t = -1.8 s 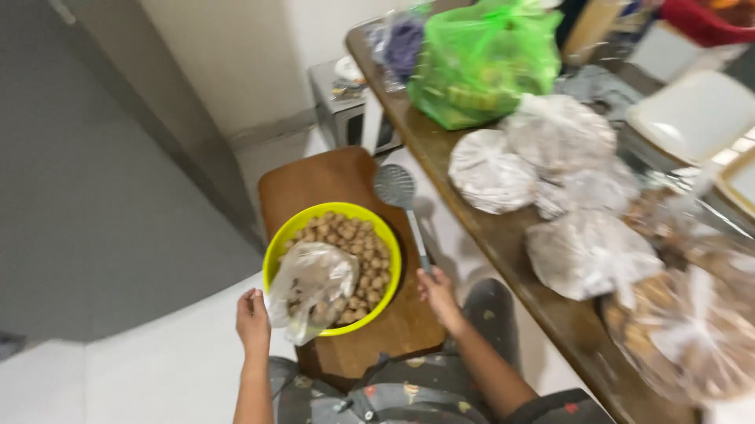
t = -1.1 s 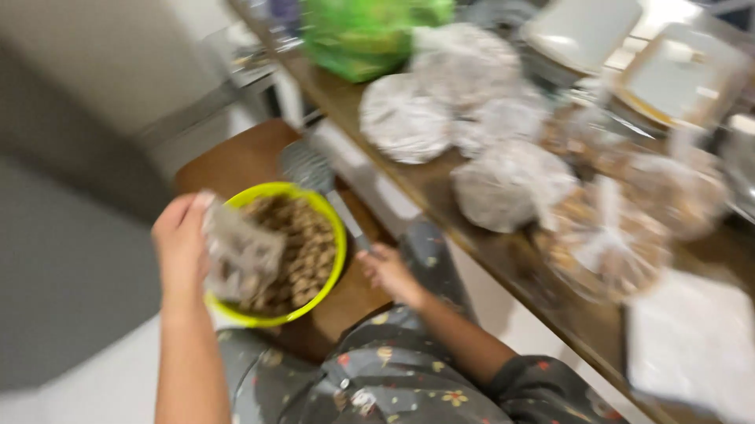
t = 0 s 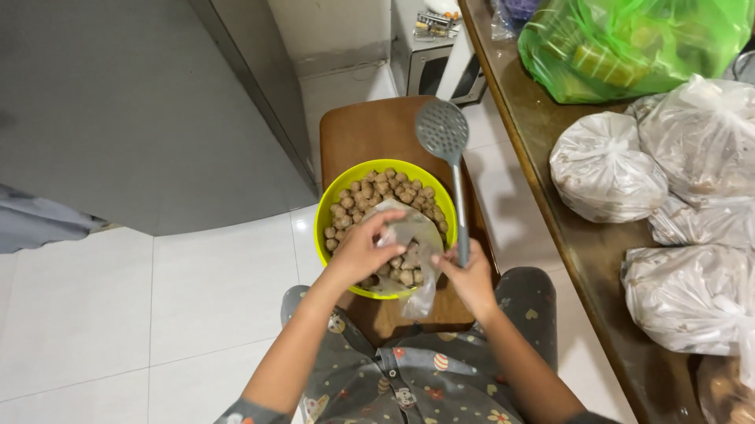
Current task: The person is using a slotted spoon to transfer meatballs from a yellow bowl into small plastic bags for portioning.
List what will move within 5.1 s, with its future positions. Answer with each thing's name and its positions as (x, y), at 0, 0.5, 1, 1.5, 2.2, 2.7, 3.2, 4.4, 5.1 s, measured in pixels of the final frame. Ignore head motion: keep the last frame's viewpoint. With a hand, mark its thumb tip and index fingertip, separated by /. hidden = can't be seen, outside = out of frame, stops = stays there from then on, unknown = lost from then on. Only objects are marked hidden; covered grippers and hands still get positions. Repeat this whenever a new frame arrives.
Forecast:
grey slotted spoon: (454, 167) (442, 212) (491, 149) (430, 219) (457, 224) (452, 214) (440, 213) (443, 218) (432, 231)
clear plastic bag with meatballs: (407, 253) (401, 250) (427, 283) (383, 343) (406, 149) (397, 132) (390, 144) stops
left hand: (407, 252)/(407, 214) (393, 260)/(388, 277) (407, 236)/(424, 248) (379, 331)/(396, 320) (392, 50)/(410, 44) (380, 116)/(386, 118) (352, 163)/(355, 166) (294, 256)/(293, 255) (387, 326)/(390, 318)
right hand: (434, 258)/(453, 248) (430, 298)/(440, 283) (467, 258)/(485, 247) (463, 280)/(460, 283) (479, 281)/(473, 286) (475, 272)/(466, 277) (462, 271)/(455, 277) (466, 277)/(470, 293) (453, 297)/(446, 298)

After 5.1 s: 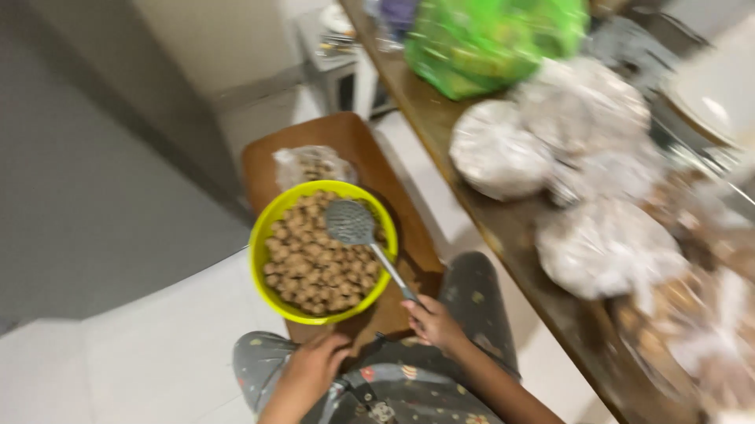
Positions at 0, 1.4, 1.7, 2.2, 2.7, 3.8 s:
grey slotted spoon: (373, 246) (426, 252) (450, 223) (431, 229) (398, 209) (414, 226)
pack of plastic bags: hidden outside (457, 356) (399, 326) (408, 316) (415, 297)
left hand: (347, 353)/(349, 344) outside (439, 350)/(453, 351) (372, 366)/(374, 362) (397, 339)/(399, 334) (418, 328)/(420, 316)
right hand: (407, 305)/(402, 307) (467, 313)/(458, 313) (477, 280)/(472, 285) (460, 280)/(453, 284) (435, 263)/(427, 267) (452, 281)/(444, 282)

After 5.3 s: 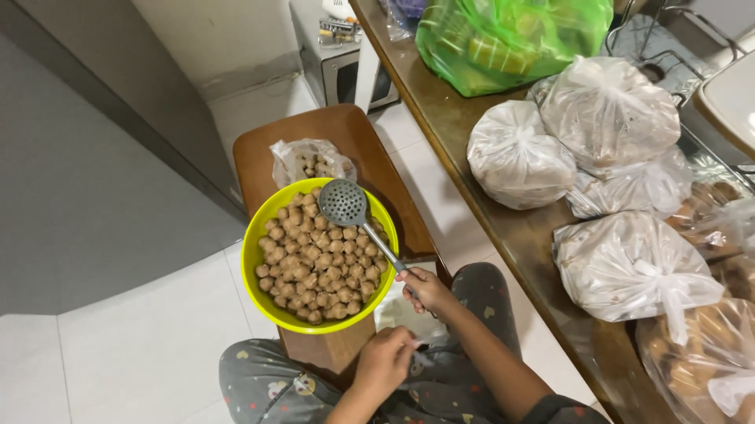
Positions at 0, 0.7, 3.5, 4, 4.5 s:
grey slotted spoon: (368, 230) (362, 233) (336, 235) stops
clear plastic bag: (412, 330) (338, 327) (348, 276) (345, 274) (339, 263)
left hand: (413, 344)/(407, 349) (285, 321)/(296, 312) unknown
right hand: (403, 272)/(397, 281) (402, 273)/(404, 269) (366, 284)/(360, 281) (346, 273)/(349, 268) (321, 271)/(327, 264)

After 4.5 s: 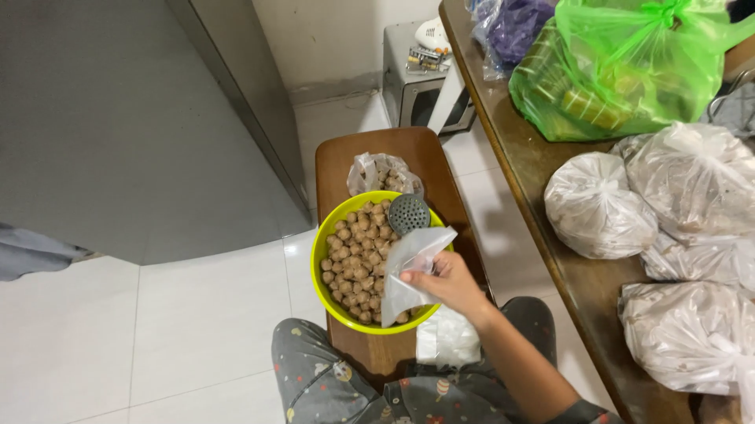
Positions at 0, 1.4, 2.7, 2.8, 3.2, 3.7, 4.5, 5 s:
grey slotted spoon: (419, 231) (419, 231) (419, 231) (419, 231) (419, 231) (427, 248) (398, 274) (403, 276)
clear plastic bag: (412, 272) (401, 314) (381, 307) (382, 307) (370, 318) (331, 346) (356, 307) (361, 310)
left hand: (244, 411)/(241, 399) (388, 352)/(351, 288) (378, 329)/(389, 323) (390, 340)/(398, 328) (354, 334)/(362, 322) (280, 340)/(286, 335) (329, 255)/(329, 247) (335, 262)/(338, 250)
right hand: (394, 276)/(401, 271) (420, 267)/(424, 261) (386, 329)/(381, 335) (374, 307)/(368, 294) (370, 349)/(359, 339) (455, 285)/(456, 287) (448, 325)/(440, 305) (450, 328)/(443, 306)

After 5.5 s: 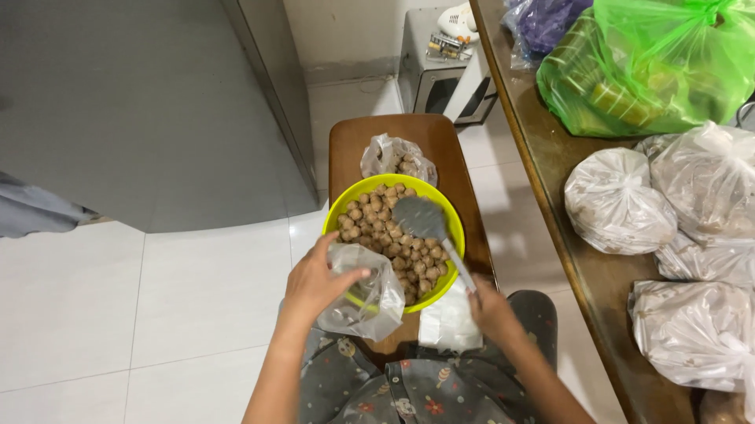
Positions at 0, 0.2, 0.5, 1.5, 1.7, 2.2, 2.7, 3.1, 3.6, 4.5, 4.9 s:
grey slotted spoon: (445, 241) (453, 217) (443, 218) (444, 253) (444, 254) (451, 252) (422, 306) (418, 287) (443, 265) (429, 223) (440, 248)
clear plastic bag: (362, 294) (360, 303) (356, 304) (360, 300) (359, 300) (363, 285) (367, 279) (372, 269) (355, 262) (355, 272) (352, 273)
scoop of meatballs: hidden hidden hidden hidden hidden (425, 225) (383, 281) hidden hidden hidden hidden
left hand: (371, 275)/(336, 238) (341, 285)/(337, 274) (335, 289)/(332, 281) (334, 280)/(330, 275) (336, 279)/(331, 276) (338, 250)/(340, 248) (360, 237)/(363, 236) (390, 252)/(392, 238) (309, 247)/(321, 235) (306, 268)/(315, 260) (304, 266)/(313, 257)
right hand: (469, 293)/(470, 276) (474, 265)/(480, 245) (464, 267)/(467, 245) (458, 294)/(456, 287) (457, 290)/(460, 300) (483, 297)/(476, 293) (461, 340)/(474, 362) (436, 325)/(433, 322) (487, 315)/(469, 300) (449, 272)/(450, 254) (459, 293)/(463, 280)

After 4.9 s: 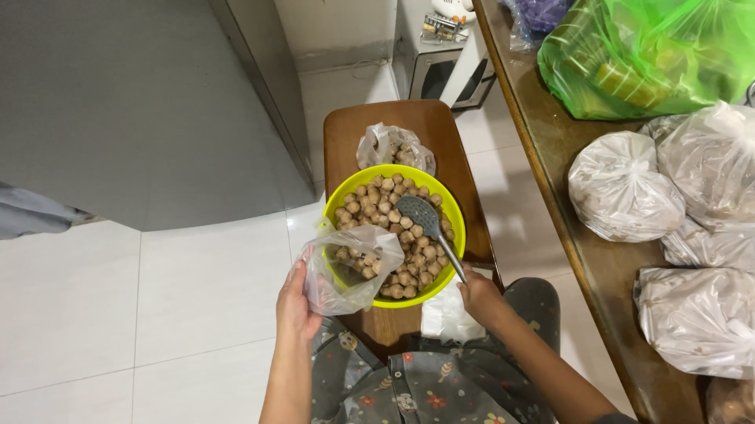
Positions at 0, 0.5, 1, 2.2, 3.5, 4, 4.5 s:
grey slotted spoon: (439, 238) (421, 254) (434, 240) (415, 187) (428, 197) (421, 218) (417, 218)
left hand: (301, 262)/(309, 252) (304, 254)/(311, 247) stops
right hand: (459, 283)/(463, 269) (442, 292)/(442, 282) (456, 279)/(448, 277) (441, 243)/(443, 221) (453, 241)/(456, 221) (447, 250)/(445, 240) (450, 261)/(444, 253)

